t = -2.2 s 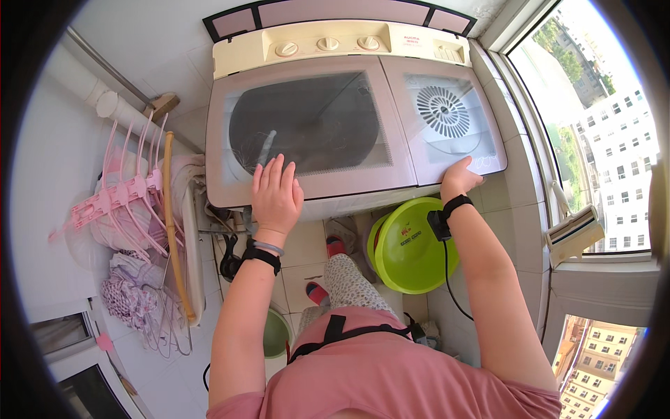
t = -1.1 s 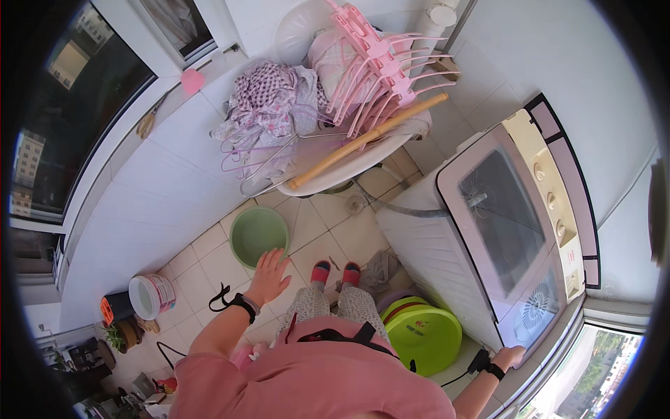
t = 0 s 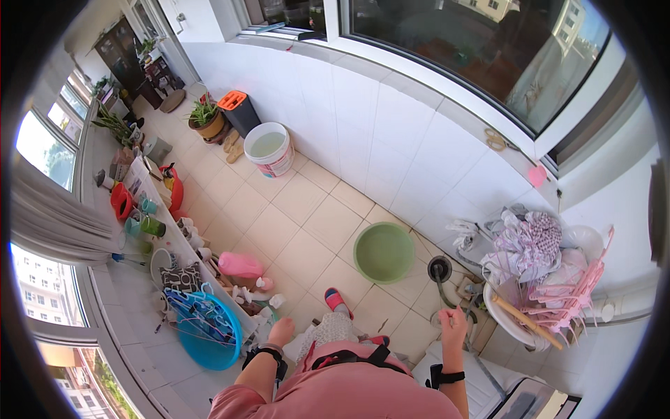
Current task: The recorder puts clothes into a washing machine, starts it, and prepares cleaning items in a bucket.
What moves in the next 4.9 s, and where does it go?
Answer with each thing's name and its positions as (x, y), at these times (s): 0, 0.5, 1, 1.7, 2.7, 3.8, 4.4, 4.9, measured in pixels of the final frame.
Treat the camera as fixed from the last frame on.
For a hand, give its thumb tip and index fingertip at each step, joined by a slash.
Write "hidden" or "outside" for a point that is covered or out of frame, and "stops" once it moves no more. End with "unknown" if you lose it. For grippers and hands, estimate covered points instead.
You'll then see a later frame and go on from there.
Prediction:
green plastic mug: (153, 226) (153, 226) (153, 226) (153, 226) (153, 226) (154, 228) (152, 232) (148, 242)
small teal cup: (149, 206) (149, 206) (149, 206) (149, 206) (149, 206) (149, 206) (148, 205) (120, 216)
left hand: (293, 325)/(292, 323) (264, 321)/(262, 319) (261, 324)/(258, 322) (229, 268)/(228, 271) (175, 196)/(176, 203) (167, 231)/(169, 235) (166, 237)/(167, 242) (160, 248)/(161, 253)
right hand: (445, 312)/(445, 314) (364, 251)/(369, 239) (331, 187)/(336, 183) (241, 141)/(245, 139) (191, 123)/(194, 124) (167, 179)/(170, 180) (159, 201)/(162, 201) (129, 210)/(132, 210)

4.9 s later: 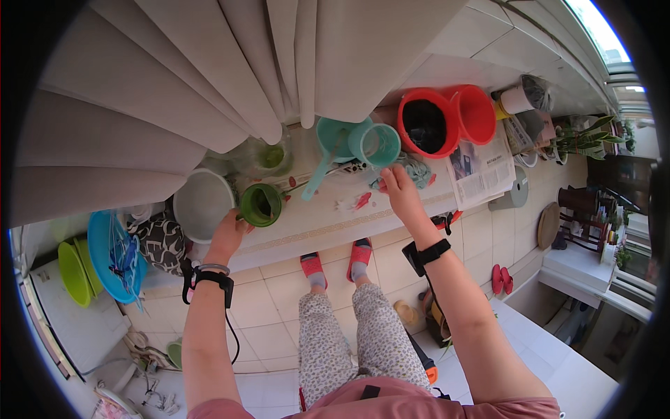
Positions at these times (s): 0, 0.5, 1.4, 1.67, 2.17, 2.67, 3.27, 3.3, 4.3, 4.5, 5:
small teal cup: (377, 145) (355, 126) (361, 123) (364, 121) (354, 127) stops
thin wooden stick: (339, 142) hidden hidden (335, 153) (349, 176) (364, 201) (405, 164) (405, 162) (426, 181) (424, 188) (431, 186)
red bucket of dark liquid: (427, 124) (427, 124) (427, 124) (427, 124) (427, 124) (427, 124) (421, 135) (422, 137) (436, 160) stops
left hand: (243, 223)/(239, 212) (261, 266)/(247, 245) (295, 256)/(289, 237) (322, 175)/(315, 163) (320, 167)/(326, 159) (327, 223)/(332, 220) (401, 202)/(400, 199) (402, 201)/(400, 198) (428, 190)/(424, 184) (426, 200)/(422, 196) (433, 195)/(429, 192)
right hand: (385, 172)/(383, 176) (357, 136)/(366, 143) (359, 142)/(357, 148) (366, 142)/(360, 146) (354, 147)/(352, 150) (424, 164)/(418, 167) (425, 163)/(421, 157) (426, 166)/(422, 160) (443, 191)/(434, 187) (444, 194)/(434, 191) (444, 196)/(434, 194)

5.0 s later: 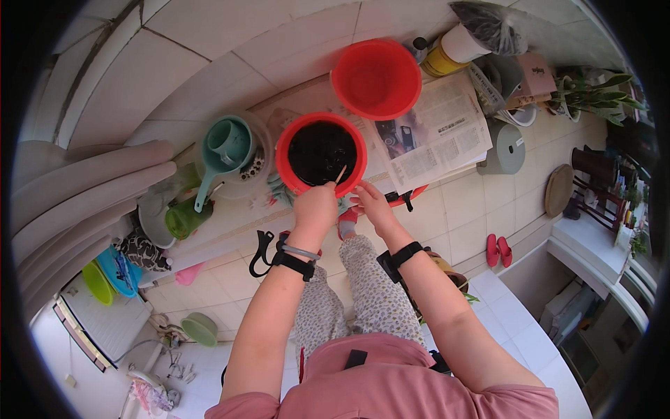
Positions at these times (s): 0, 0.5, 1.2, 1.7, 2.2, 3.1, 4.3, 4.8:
thin wooden stick: (340, 176) (305, 168) (322, 189) (316, 171) (298, 174) (326, 176) (311, 167) (313, 163)
left hand: (328, 192)/(329, 187) (287, 185)/(288, 184) (304, 202)/(305, 198) (305, 183)/(306, 178) (291, 189)/(291, 185) (316, 201)/(319, 185) (293, 197)/(294, 185) (292, 190)/(295, 179)
right hand: (359, 187)/(352, 182) (361, 189)/(356, 184) (362, 191)/(357, 189) (344, 180)/(347, 169) (342, 184)/(342, 175) (348, 185)/(347, 175) stops

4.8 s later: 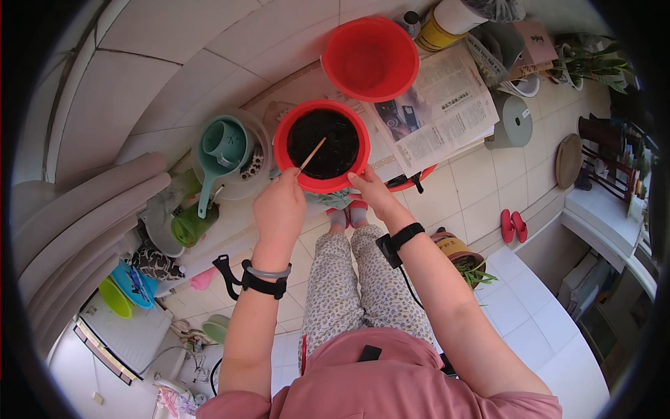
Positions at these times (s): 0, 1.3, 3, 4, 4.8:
thin wooden stick: (312, 154) (301, 176) (327, 176) (327, 169) (317, 163)
left hand: (293, 185)/(295, 173) (292, 199)/(293, 191) (304, 190)/(307, 184) (308, 186)/(311, 183) (293, 192)/(300, 182)

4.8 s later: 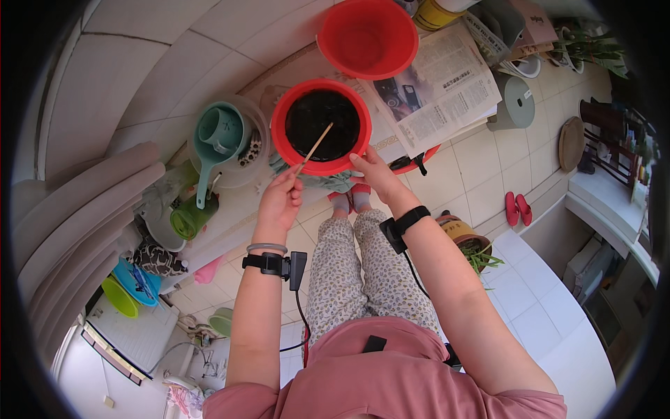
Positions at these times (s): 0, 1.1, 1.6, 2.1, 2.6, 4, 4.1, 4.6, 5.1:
thin wooden stick: (316, 146) (303, 147) (305, 152) (303, 141) (316, 161) (299, 139) (292, 136) (292, 130) (315, 163)
left hand: (292, 176)/(299, 166) (281, 174)/(283, 166) (288, 179)/(289, 169) (286, 171)/(288, 160) (301, 182)/(304, 172) (279, 162)/(285, 154) (275, 163)/(281, 154) (279, 159)/(282, 147) (297, 190)/(298, 178)

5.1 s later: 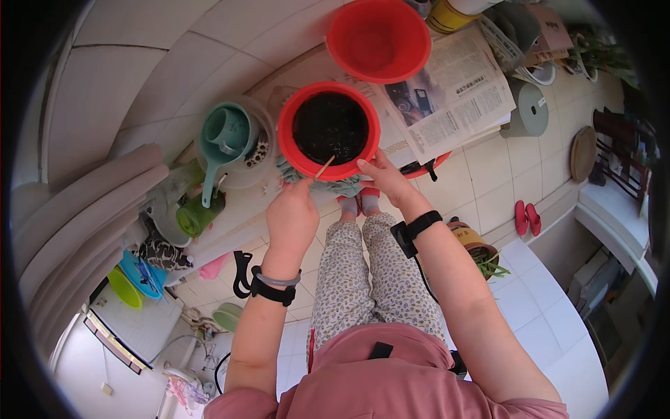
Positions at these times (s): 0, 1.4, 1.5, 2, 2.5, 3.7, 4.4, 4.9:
thin wooden stick: (323, 168) (341, 155) (333, 167) (335, 166) (352, 139) (271, 132) (307, 116) (286, 112)
red bucket of dark liquid: (329, 130) (329, 129) (329, 130) (330, 129) (327, 128) (296, 89) stops
left hand: (304, 194)/(305, 181) (318, 178)/(324, 164) (309, 191)/(317, 176) (306, 196)/(311, 179) (339, 169)/(340, 153) (264, 170)/(263, 154) (290, 133)/(294, 131) (274, 134)/(274, 125)
right hand: (359, 159)/(364, 146) (360, 159)/(366, 146) (360, 159)/(365, 146) (361, 160)/(362, 155) (362, 166)/(365, 161) (330, 116)/(327, 106) (389, 172)/(388, 166) (403, 183)/(402, 177)

